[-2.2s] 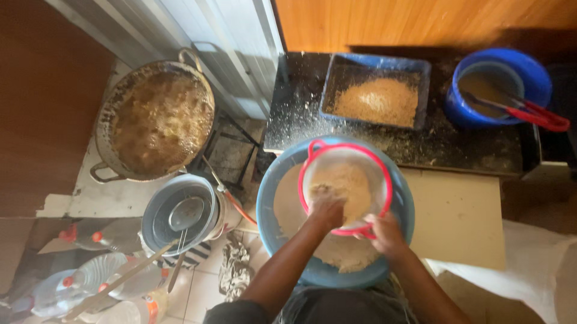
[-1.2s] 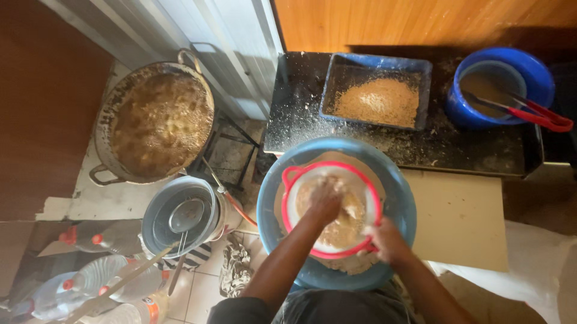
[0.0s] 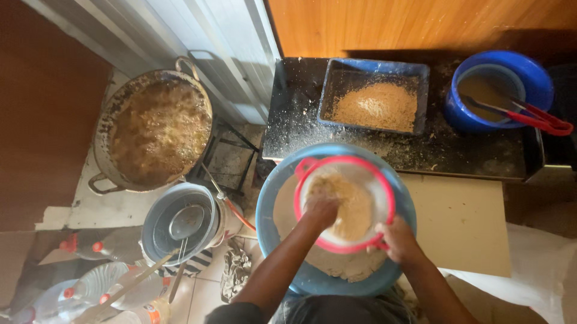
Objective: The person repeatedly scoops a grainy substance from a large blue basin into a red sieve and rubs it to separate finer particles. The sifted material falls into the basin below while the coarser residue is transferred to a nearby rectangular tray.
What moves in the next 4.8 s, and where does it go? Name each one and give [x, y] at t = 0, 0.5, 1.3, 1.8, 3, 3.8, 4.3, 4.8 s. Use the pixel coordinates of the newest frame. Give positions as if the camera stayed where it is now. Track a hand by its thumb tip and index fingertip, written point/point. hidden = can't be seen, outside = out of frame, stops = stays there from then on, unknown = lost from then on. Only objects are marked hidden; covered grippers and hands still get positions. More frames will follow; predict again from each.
red-rimmed mesh sieve: [344, 204] [329, 215] [339, 201] [341, 201] [334, 208] [343, 200] [341, 199] [340, 205]
left hand: [334, 209]/[347, 201] [339, 215]/[345, 202] [354, 219]/[357, 211] [357, 218]/[340, 178] [348, 208]/[346, 196] [334, 194]/[334, 195] [323, 209]/[325, 211] [203, 147]/[174, 139]
right hand: [368, 229]/[363, 217] [366, 231]/[362, 220] [367, 230]/[364, 221] [367, 227]/[364, 218] [368, 228]/[364, 222] [373, 224]/[372, 209] [373, 223]/[371, 209] [368, 234]/[364, 224]

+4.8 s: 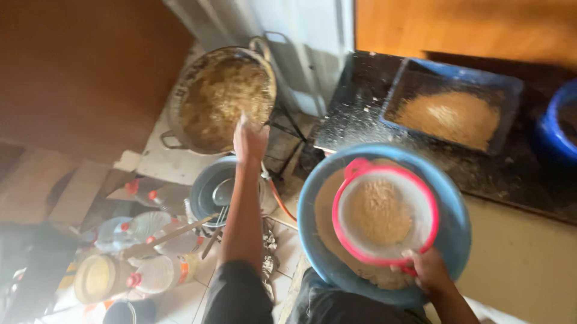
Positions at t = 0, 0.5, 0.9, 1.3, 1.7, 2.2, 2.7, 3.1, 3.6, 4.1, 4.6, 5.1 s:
red-rimmed mesh sieve: [385, 215] [394, 209] [397, 210] [378, 211] [371, 217] [388, 212] [387, 211] [403, 204] [441, 185] [458, 115] [571, 154] outside
left hand: [268, 126]/[245, 113] [397, 234]/[391, 198] [388, 227]/[390, 204] [387, 223]/[399, 214] [388, 221]/[397, 206] [365, 194]/[350, 175] [347, 187]/[344, 184] [343, 185]/[347, 186] [355, 181]/[368, 183] [365, 273]/[358, 272] [372, 276]/[371, 270] [395, 265]/[395, 254]
right hand: [409, 251]/[405, 241] [410, 248]/[404, 245] [420, 245]/[415, 234] [409, 245]/[408, 238] [409, 246]/[409, 232] [415, 242]/[418, 234] [415, 244]/[414, 231] [423, 244]/[423, 235] [470, 222]/[470, 217] [481, 152]/[498, 115] [557, 199]/outside outside

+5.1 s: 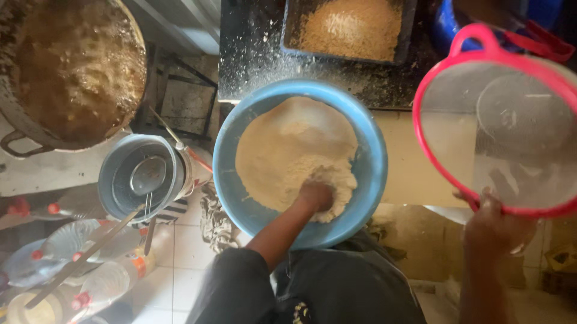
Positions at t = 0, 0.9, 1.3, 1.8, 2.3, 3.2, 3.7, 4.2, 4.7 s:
red-rimmed mesh sieve: [505, 133] [303, 166] [301, 167] [303, 177] [302, 161] [326, 134] [328, 132] [323, 134] [322, 141]
left hand: [336, 198]/[333, 186] [283, 171]/[263, 173] [288, 169]/[254, 164] [297, 174]/[302, 182] [329, 175]/[297, 150] [345, 185]/[332, 152] [342, 179]/[334, 155] [337, 187]/[338, 176] [324, 175]/[310, 132]
right hand: [488, 191]/[518, 183] [342, 178]/[327, 150] [341, 185]/[335, 147] [338, 184]/[333, 150] [336, 176]/[335, 170] [340, 168]/[336, 165] [343, 169]/[339, 166] [338, 171]/[338, 164] [338, 180]/[337, 174]

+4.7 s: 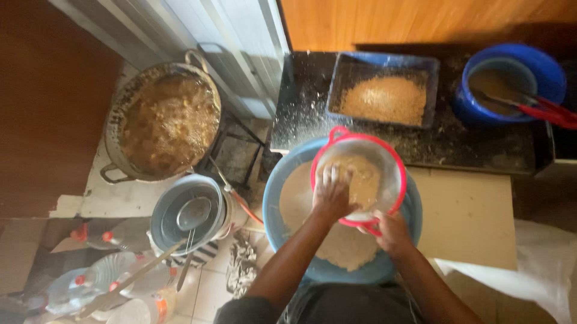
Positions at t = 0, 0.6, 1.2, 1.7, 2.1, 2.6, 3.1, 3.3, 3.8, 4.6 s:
red-rimmed mesh sieve: [358, 179] [339, 198] [335, 207] [342, 189] [334, 205] [343, 190] [351, 192] [348, 192] [357, 184] [348, 188]
left hand: [360, 207]/[349, 168] [349, 210]/[355, 198] [347, 204]/[353, 190] [348, 211]/[354, 199] [345, 199]/[349, 187] [346, 213]/[350, 201] [338, 207]/[343, 197] [350, 218]/[355, 206] [346, 201]/[347, 199] [361, 198]/[359, 197]
right hand: [372, 216]/[371, 210] [371, 222]/[367, 212] [370, 223]/[369, 214] [373, 218]/[371, 203] [371, 221]/[369, 210] [374, 217]/[372, 202] [379, 216]/[377, 203] [381, 212]/[380, 202] [385, 208]/[385, 195] [380, 210]/[380, 197]

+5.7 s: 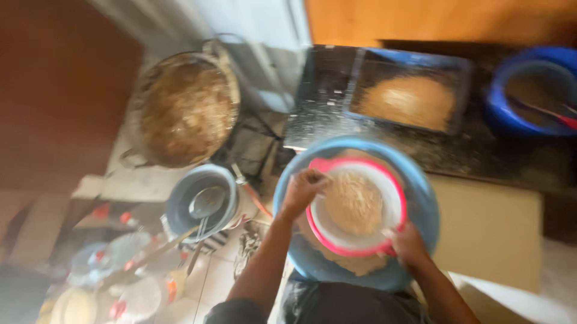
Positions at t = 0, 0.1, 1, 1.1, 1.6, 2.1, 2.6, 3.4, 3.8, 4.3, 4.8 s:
red-rimmed mesh sieve: [356, 206] [364, 207] [365, 189] [358, 202] [345, 211] [365, 195] [357, 202] [355, 206] [358, 199] [364, 196] [449, 112]
left hand: [327, 179]/[326, 179] [284, 157]/[281, 158] [366, 210]/[361, 180] [359, 202]/[357, 177] [364, 210]/[374, 201] [343, 196]/[349, 186] [342, 178]/[345, 175] [367, 200]/[366, 198] [314, 178]/[315, 176] [314, 176]/[314, 176] [328, 175]/[312, 164]
right hand: [385, 230]/[383, 227] [390, 228]/[388, 228] [389, 220]/[390, 214] [388, 225]/[387, 216] [385, 230]/[382, 220] [393, 223]/[394, 210] [386, 227]/[386, 215] [384, 230]/[386, 221] [389, 224]/[391, 215] [394, 217]/[395, 207] [458, 153]/[476, 133]

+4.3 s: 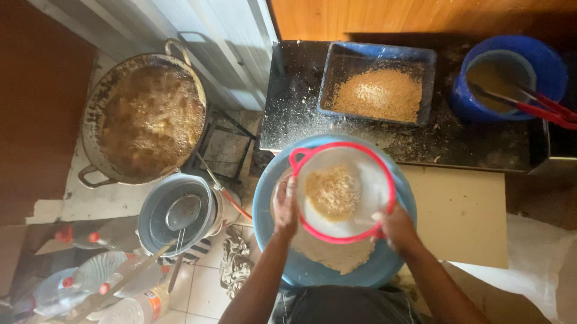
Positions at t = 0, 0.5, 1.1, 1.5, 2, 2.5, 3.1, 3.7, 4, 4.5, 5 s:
red-rimmed mesh sieve: [343, 193] [421, 101] [437, 70] [505, 142] [551, 219] [383, 208] [327, 202] [330, 225] [327, 226] [325, 224] [324, 205]
left hand: [291, 179]/[291, 176] [305, 174]/[288, 163] [352, 283]/[351, 275] [370, 243]/[366, 227] [354, 238]/[356, 226] [348, 249]/[346, 234] [328, 220]/[322, 220] [338, 226]/[327, 234] [327, 230]/[318, 236] [333, 227]/[341, 231] [336, 235]/[308, 212]
right hand: [375, 211]/[375, 200] [434, 143]/[449, 121] [443, 120]/[472, 92] [496, 204]/[528, 193] [551, 271]/[574, 265] [426, 238]/[434, 209] [365, 217]/[350, 188] [362, 228]/[351, 194] [362, 231]/[350, 194] [361, 230]/[350, 202] [353, 215]/[346, 202]

